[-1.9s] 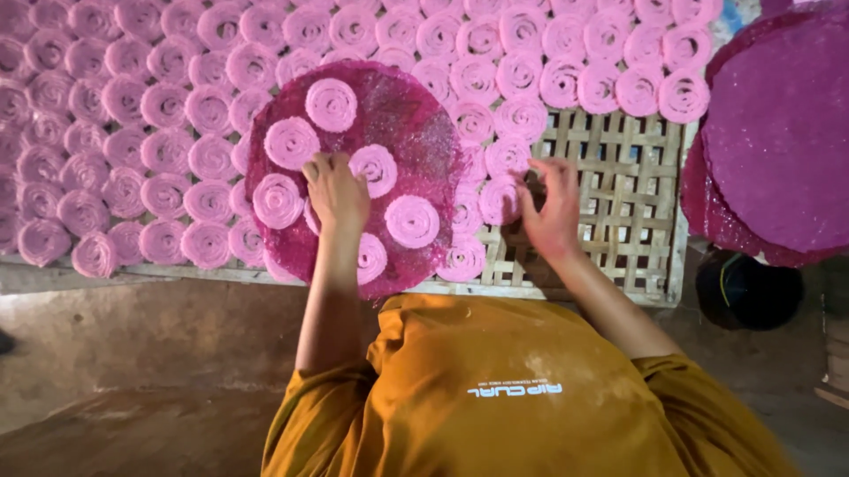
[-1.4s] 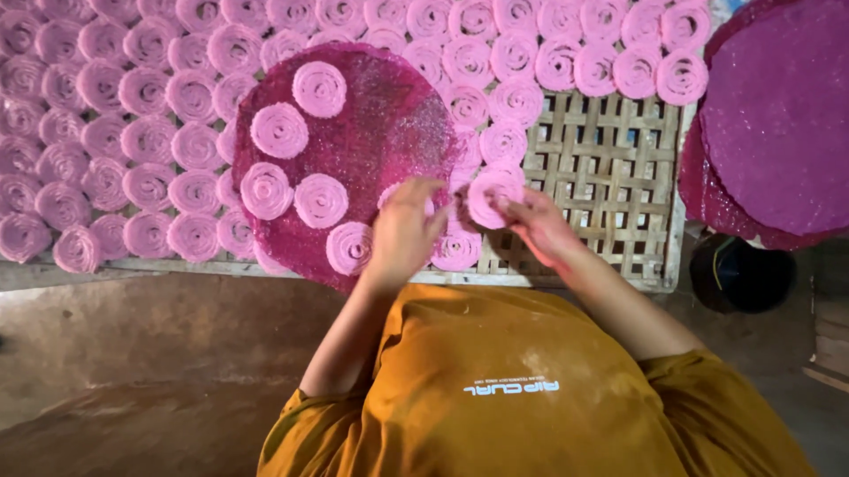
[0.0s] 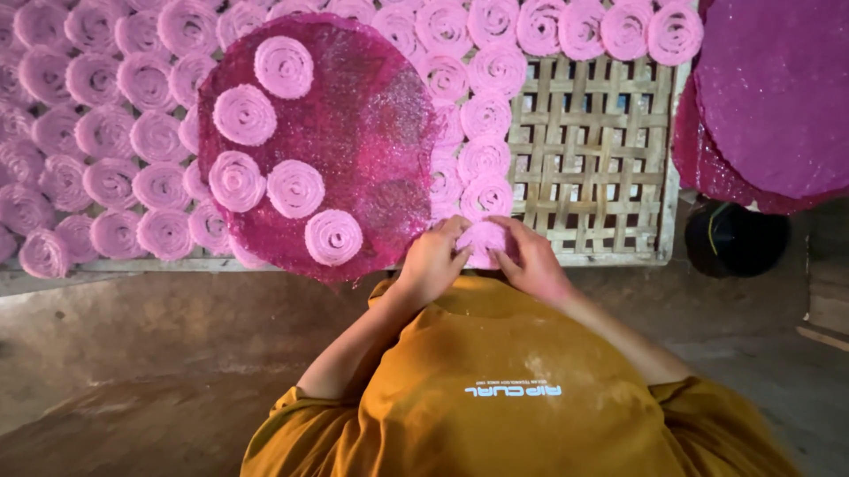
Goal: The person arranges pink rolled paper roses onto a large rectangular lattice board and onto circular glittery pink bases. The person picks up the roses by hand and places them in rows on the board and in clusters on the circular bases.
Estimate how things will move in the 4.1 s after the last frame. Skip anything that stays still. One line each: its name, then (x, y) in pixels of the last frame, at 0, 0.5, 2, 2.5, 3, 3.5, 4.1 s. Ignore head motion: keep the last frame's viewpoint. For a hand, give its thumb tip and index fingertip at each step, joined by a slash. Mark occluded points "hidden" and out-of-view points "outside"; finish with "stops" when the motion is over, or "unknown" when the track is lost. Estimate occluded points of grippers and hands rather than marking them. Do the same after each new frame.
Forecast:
pink rolled rose: (283, 66) (290, 71) (558, 110) (551, 109) stops
pink rolled rose: (244, 114) (244, 114) (281, 129) (550, 115) (591, 99) (588, 115) (588, 115)
pink rolled rose: (295, 188) (295, 188) (295, 188) (295, 188) (322, 198) (490, 158) (639, 97)
pink rolled rose: (333, 237) (333, 237) (333, 237) (333, 237) (333, 237) (333, 237) (349, 244)
left hand: (470, 249)/(467, 226) (309, 91)/(277, 72) (285, 132)/(270, 115) (379, 183)/(368, 146) (306, 201)/(294, 186) (435, 219)/(427, 188) (340, 244)/(331, 231)
right hand: (494, 252)/(495, 220) (503, 241)/(514, 209) (512, 130)/(521, 104) (557, 118)/(554, 99) (592, 103)/(616, 74) (500, 169)/(487, 161) (623, 108)/(644, 88)

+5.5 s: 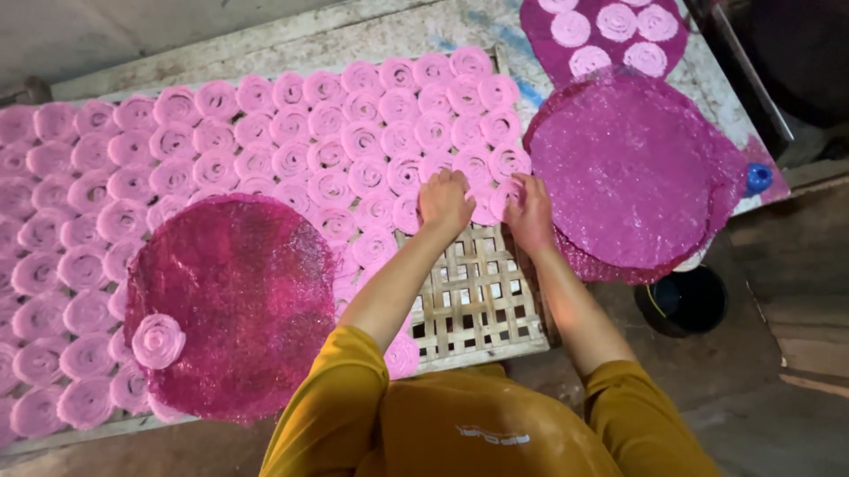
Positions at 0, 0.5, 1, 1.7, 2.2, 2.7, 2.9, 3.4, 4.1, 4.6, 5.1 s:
glittery dark pink round base: (231, 307) (231, 307) (248, 320) (254, 301) (254, 301) (264, 305) (255, 303) (340, 277) (531, 218) stops
pink rolled rose: (505, 199) (459, 237) stops
pink rolled rose: (158, 341) (158, 341) (132, 357) (379, 272) (369, 269) (288, 307) stops
pink rolled rose: hidden hidden hidden hidden hidden hidden hidden (257, 263) (310, 274) (402, 291) (387, 294)
pink rolled rose: hidden hidden hidden hidden hidden hidden hidden (262, 313) (262, 313) (262, 313) (277, 301)
left hand: (473, 199)/(463, 186) (248, 275)/(235, 262) (142, 358)/(134, 358) (393, 262)/(390, 246) (369, 263)/(362, 245) (278, 334)/(256, 316) (255, 332)/(246, 319) (232, 284)/(225, 268) (324, 277)/(316, 257) (398, 290)/(395, 269) (268, 293)/(250, 270)
right hand: (513, 201)/(516, 175) (497, 219)/(512, 196) (360, 289)/(355, 263) (410, 260)/(411, 251) (417, 253)/(423, 228) (331, 289)/(335, 273) (288, 301)/(297, 276) unknown

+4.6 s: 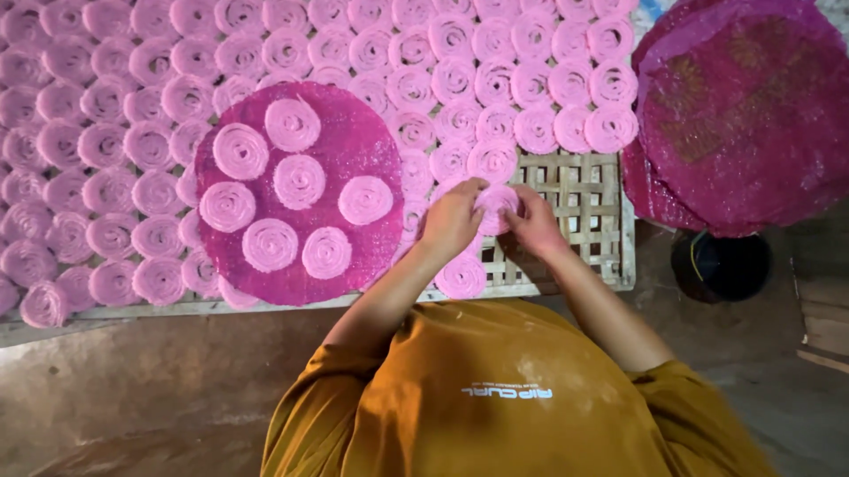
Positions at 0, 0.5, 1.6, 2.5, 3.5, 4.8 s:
pink rolled rose: (495, 208) (498, 202) (510, 195) stops
pink rolled rose: (365, 200) (366, 199) (488, 226) hidden (510, 235) (510, 235)
pink rolled rose: (292, 125) (292, 125) (282, 113) (502, 215) (501, 269) (514, 271)
pink rolled rose: (240, 151) (240, 151) (240, 151) (240, 151) (245, 155) (545, 166)
left hand: (482, 209)/(482, 186) (347, 194)/(332, 167) (288, 123)/(257, 96) (431, 207)/(420, 196) (246, 159)/(214, 142) (292, 187)/(283, 180)
right hand: (500, 211)/(503, 195) (510, 199)/(522, 171) (486, 233)/(493, 205) (515, 213)/(505, 199) (506, 251)/(507, 234) (549, 169)/(562, 143)

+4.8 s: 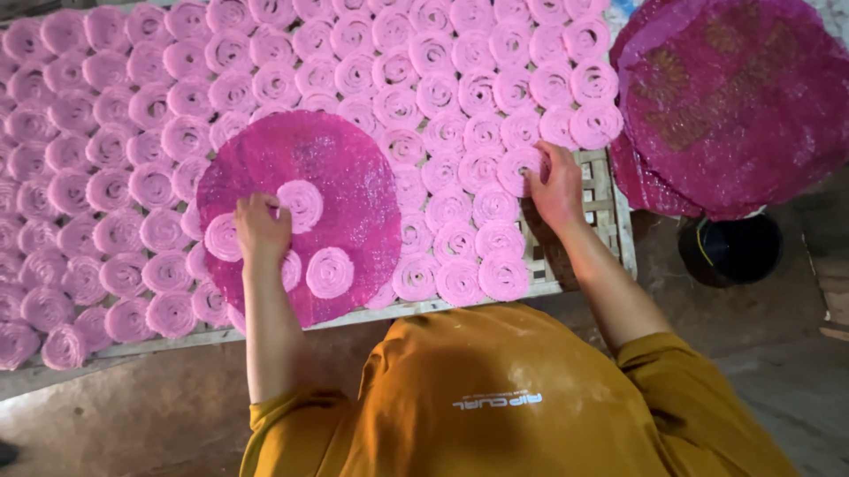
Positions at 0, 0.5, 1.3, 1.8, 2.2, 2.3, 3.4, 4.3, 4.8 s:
pink rolled rose: (299, 205) (296, 203) (296, 205) (296, 205) (296, 205) (295, 204) (411, 193) (570, 166) (575, 156)
pink rolled rose: (225, 236) (225, 236) (225, 236) (225, 236) (225, 236) (225, 236) (225, 236) (236, 227) (477, 193)
left hand: (281, 210)/(272, 204) (287, 203)/(273, 195) (290, 201)/(266, 187) (290, 202)/(266, 187) (289, 201)/(265, 186) (289, 202)/(265, 187) (426, 195)/(418, 181) (239, 246)/(216, 239) (466, 221)/(450, 174)
right hand: (532, 171)/(541, 145) (532, 166)/(537, 141) (538, 175)/(530, 171) (551, 171)/(536, 160) (530, 170)/(537, 169) (529, 169)/(538, 169) (496, 195)/(467, 203) (575, 170)/(605, 134) (493, 186)/(467, 185)

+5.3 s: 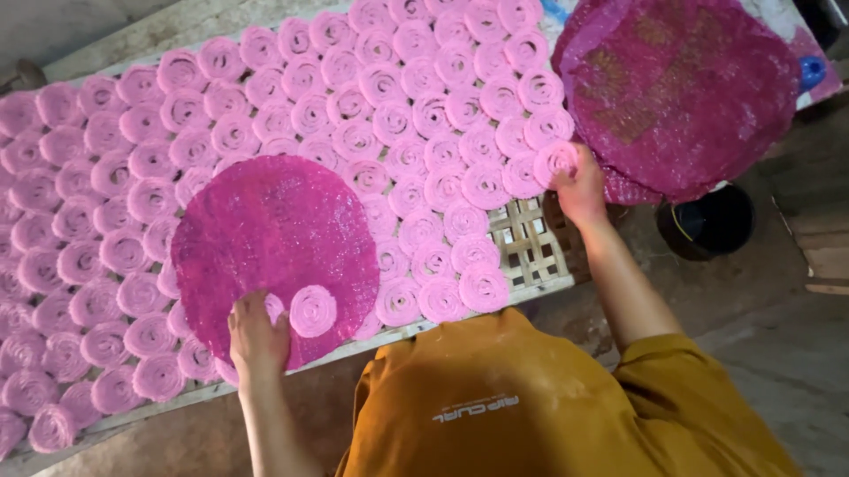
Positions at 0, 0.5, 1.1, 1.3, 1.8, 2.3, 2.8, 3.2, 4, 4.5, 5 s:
glittery magenta round base: (275, 262) (275, 262) (275, 262) (275, 262) (275, 262) (275, 262) (275, 262) (275, 262) (306, 247) (637, 101) (632, 111)
pink rolled rose: (269, 310) (258, 312) (493, 240) (506, 224) (500, 223) (501, 230) stops
pink rolled rose: (313, 310) (313, 310) (313, 310) (313, 310) (307, 307) (457, 281) (511, 264) (501, 278) stops
left hand: (281, 315)/(258, 289) (252, 310)/(236, 309) (460, 245)/(455, 222) (424, 242)/(419, 219) (302, 301)/(283, 291) (458, 290)/(450, 255) (498, 262)/(501, 242) (370, 251)/(331, 232) (383, 219)/(374, 208) (479, 262)/(471, 234) (329, 389)/(308, 376)
right hand: (559, 170)/(565, 148) (569, 168)/(590, 132) (502, 228)/(492, 215) (507, 223)/(507, 200) (510, 218)/(510, 195) (474, 267)/(458, 265) (520, 264)/(523, 236) (551, 248)/(553, 225) (491, 250)/(482, 224) (746, 117)/(759, 103) (664, 159)/(708, 140)

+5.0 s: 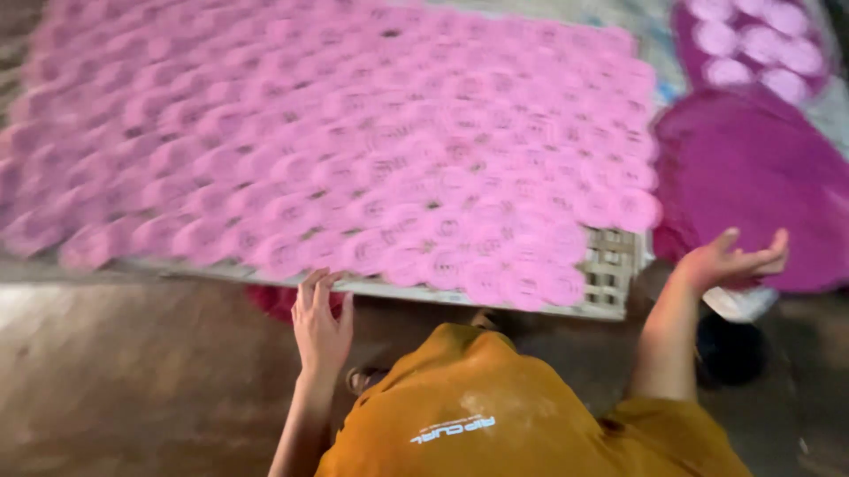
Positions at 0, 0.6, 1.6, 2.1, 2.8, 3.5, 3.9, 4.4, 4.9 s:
pink rolled rose: hidden hidden hidden outside (147, 280) (392, 327) (556, 268) (592, 228) (575, 226)
pink rolled rose: hidden hidden outside outside outside (299, 279) (417, 257) (499, 250) (608, 291)
left hand: (349, 295)/(338, 275) (62, 419)/(36, 408) outside outside outside (298, 277)/(310, 268) (408, 259)/(421, 249) (492, 259)/(503, 245) (542, 248)/(555, 234)
right hand: (734, 233)/(785, 228) (168, 172)/(166, 162) (8, 168)/(10, 164) outside (169, 281)/(180, 275) (404, 331)/(413, 319) (562, 269)/(568, 266) (577, 257)/(585, 243) (606, 287)/(613, 268)

